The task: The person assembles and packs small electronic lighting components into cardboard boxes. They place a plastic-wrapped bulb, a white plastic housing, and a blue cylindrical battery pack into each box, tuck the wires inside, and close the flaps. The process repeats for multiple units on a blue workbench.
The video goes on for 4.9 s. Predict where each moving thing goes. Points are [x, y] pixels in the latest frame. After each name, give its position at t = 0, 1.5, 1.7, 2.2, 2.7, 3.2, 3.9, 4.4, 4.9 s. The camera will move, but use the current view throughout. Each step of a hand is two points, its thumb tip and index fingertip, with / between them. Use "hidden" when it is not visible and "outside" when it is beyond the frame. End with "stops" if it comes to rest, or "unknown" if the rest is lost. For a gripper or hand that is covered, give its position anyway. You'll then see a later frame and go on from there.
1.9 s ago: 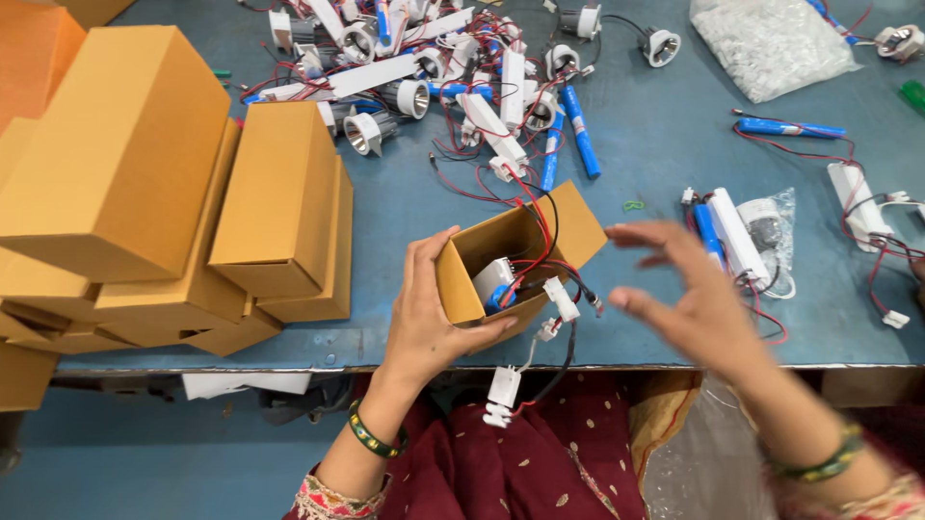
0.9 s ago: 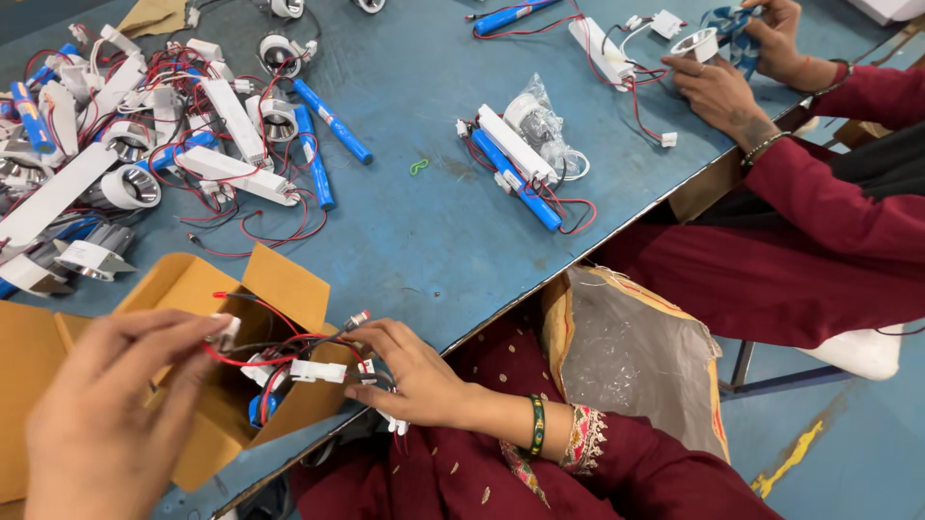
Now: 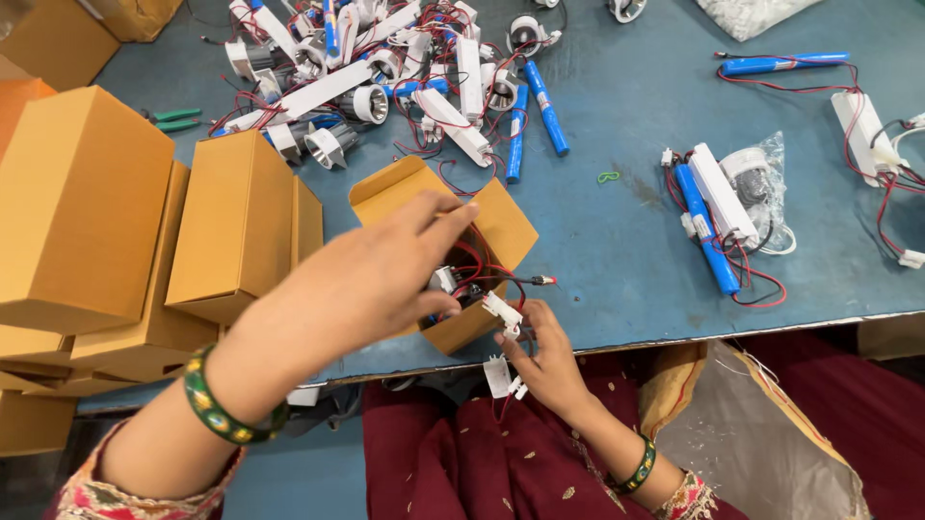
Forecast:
brown cardboard box: [455, 267] [455, 267] [455, 267] [455, 267] [455, 267] [455, 267] [455, 267] [455, 267] [419, 280]
wired light kit with white connectors: [474, 289] [476, 271] [451, 267] [458, 278] [445, 252] [443, 252] [462, 251] [456, 261] [425, 271]
left hand: [454, 308]/[473, 201] [507, 398]/[545, 316] [529, 394]/[595, 289] [527, 210]/[527, 187] [425, 131]/[446, 138] [438, 156]/[447, 162] [467, 185]/[459, 152] [450, 202]/[457, 190] [387, 249]/[401, 206]
right hand: [499, 339]/[505, 306] [560, 380]/[544, 382] [581, 390]/[567, 390] [626, 309]/[630, 277] [509, 234]/[508, 183] [464, 258]/[457, 229] [512, 222]/[508, 143] [510, 251]/[467, 179] [456, 276]/[421, 213]

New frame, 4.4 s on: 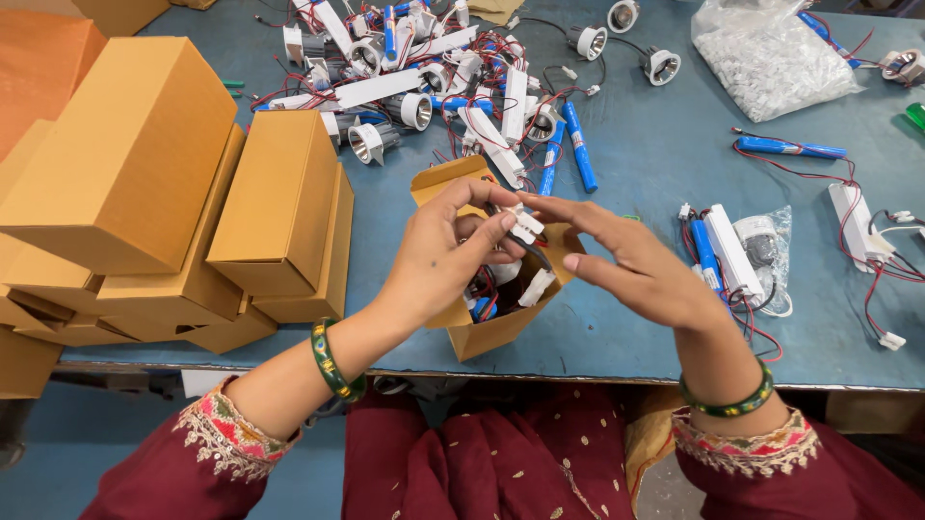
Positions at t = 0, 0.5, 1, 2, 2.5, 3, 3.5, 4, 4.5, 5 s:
brown cardboard box: [491, 289] [485, 282] [462, 273] [495, 273] [486, 280] [504, 289] [494, 291] [485, 277] [503, 291] [486, 290]
wired light kit with white connectors: [503, 272] [467, 277] [449, 291] [493, 282] [483, 285] [502, 300] hidden hidden hidden hidden
left hand: [506, 217]/[510, 207] [435, 250]/[457, 212] [426, 349]/[428, 264] [509, 334]/[480, 262] [420, 273]/[429, 243] [479, 273]/[478, 230] [457, 323]/[461, 310] [488, 317]/[464, 307] [423, 325]/[413, 283] [416, 328]/[414, 316]
right hand: [556, 271]/[529, 198] [494, 287]/[475, 222] [491, 291]/[498, 281] [507, 260]/[488, 215] [506, 266]/[494, 215] [521, 257]/[516, 207] [512, 286]/[487, 269] [510, 285]/[496, 271] [572, 308]/[569, 214] [474, 363]/[459, 248]

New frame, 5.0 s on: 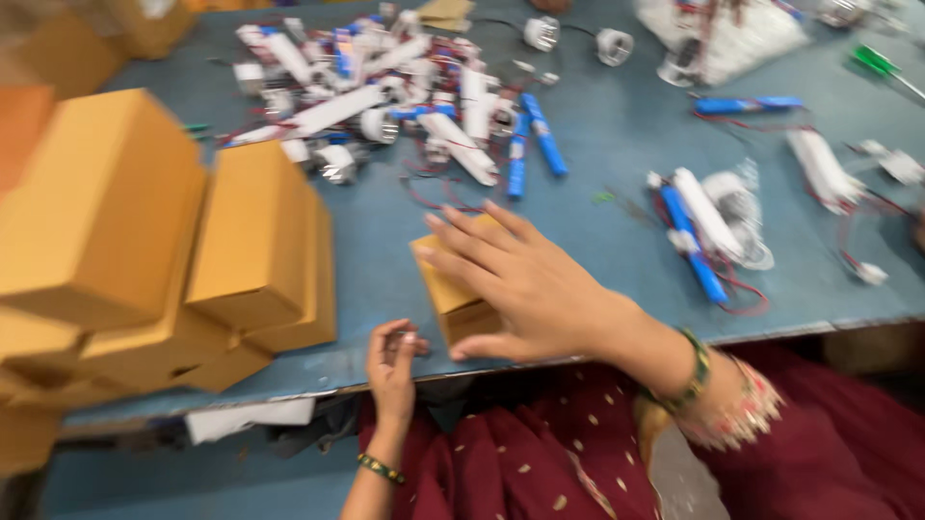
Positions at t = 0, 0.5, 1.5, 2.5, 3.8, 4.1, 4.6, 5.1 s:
brown cardboard box: [462, 286] [544, 281] [817, 254] stops
left hand: [409, 337]/[405, 326] [388, 349]/[385, 336] [434, 336]/[432, 331] [549, 473]/[563, 433] [438, 379]/[433, 325] [208, 328]/[103, 329] [138, 328]/[94, 338] unknown
right hand: [462, 360]/[428, 249] [578, 303]/[599, 217] [829, 346]/[831, 359] [517, 384]/[499, 382] [489, 465]/[481, 450] [494, 461]/[489, 448] [499, 462]/[496, 447] [492, 466]/[490, 450]

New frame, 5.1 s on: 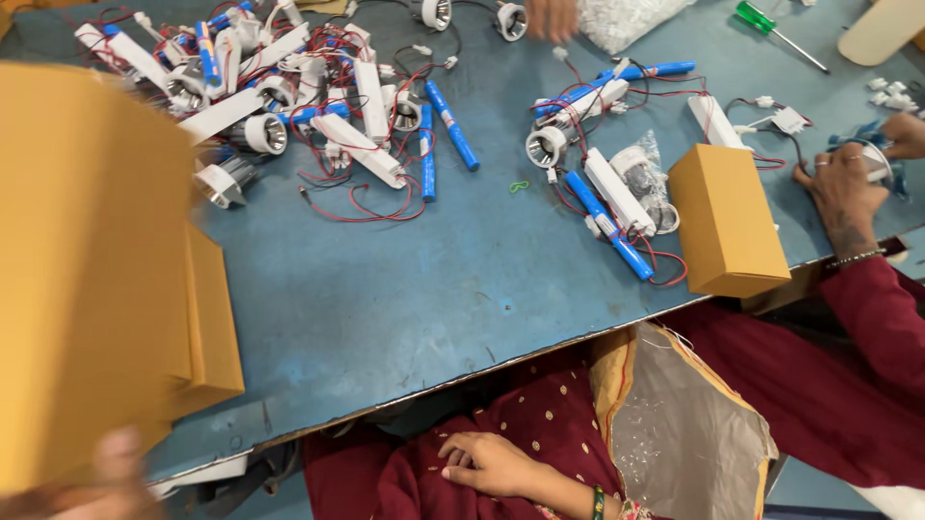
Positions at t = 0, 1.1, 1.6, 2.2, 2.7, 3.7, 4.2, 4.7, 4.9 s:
brown cardboard box: hidden [465, 304] [463, 311] [457, 312] [441, 313] [466, 279] [455, 297] [469, 294] [472, 286]
right hand: [447, 474]/[445, 456] [484, 355]/[481, 224] [505, 348]/[462, 252] [461, 361]/[439, 294] [470, 386]/[416, 283] [534, 293]/[545, 238] [448, 313]/[460, 263] [463, 324]/[530, 269] [479, 334]/[549, 294]

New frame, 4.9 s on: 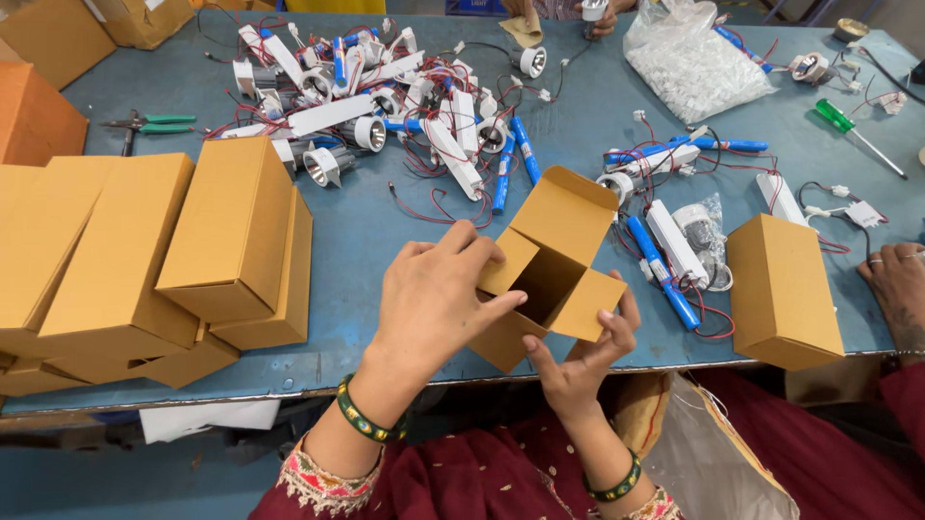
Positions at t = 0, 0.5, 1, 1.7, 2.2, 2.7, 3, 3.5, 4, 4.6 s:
brown cardboard box: [538, 285] [538, 286] [511, 286] [512, 297] [443, 266] [479, 263] [487, 261] [482, 263] [474, 261] [421, 239]
plastic-wrapped bulb: [699, 233] [699, 233] [699, 233] [699, 233] [699, 233] [699, 229] [706, 230] [706, 214] [755, 167] [740, 210]
left hand: [521, 301]/[493, 259] [523, 292]/[491, 249] [436, 257]/[448, 226] [453, 348]/[421, 272] [471, 338]/[451, 310] [486, 346]/[440, 298] [489, 346]/[443, 296] [484, 344]/[435, 299] [483, 343]/[431, 290] [444, 327]/[389, 280]
right hand: [528, 338]/[602, 312] [513, 351]/[575, 322] [521, 349]/[581, 293] [541, 367]/[585, 304] [590, 297]/[610, 251] [669, 224]/[722, 206] [678, 225]/[724, 229] [683, 209]/[729, 213] [793, 159]/[740, 156] [774, 207]/[727, 204]

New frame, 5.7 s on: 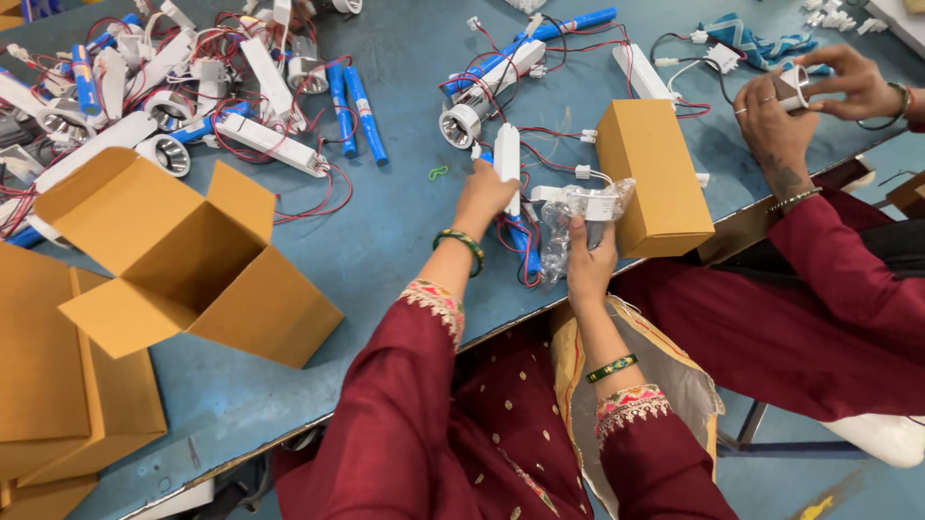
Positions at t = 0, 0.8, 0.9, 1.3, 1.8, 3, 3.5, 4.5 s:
plastic-wrapped bulb: [578, 220] [580, 222] [576, 218] [559, 214] [553, 257] [616, 272] [635, 288] [587, 285]
white plastic housing: [507, 163] [482, 195] [487, 190] [495, 180] [456, 209] [315, 312] [308, 313] [321, 315]
blue cylindrical battery pack: [517, 231] [517, 231] [513, 216] [519, 223] [468, 234] [319, 361] [306, 360] [320, 368]
left hand: [525, 173]/[488, 159] [498, 213]/[475, 203] [503, 205]/[475, 195] [525, 198]/[524, 198] [503, 232]/[489, 215] [417, 328]/[399, 302] [400, 308]/[393, 297] [412, 307]/[410, 281]
right hand: [577, 216]/[592, 205] [591, 216]/[579, 208] [587, 210]/[576, 202] [563, 209]/[568, 187] [585, 253]/[560, 225] [660, 247]/[592, 245] [675, 278]/[596, 283] [628, 259]/[562, 276]

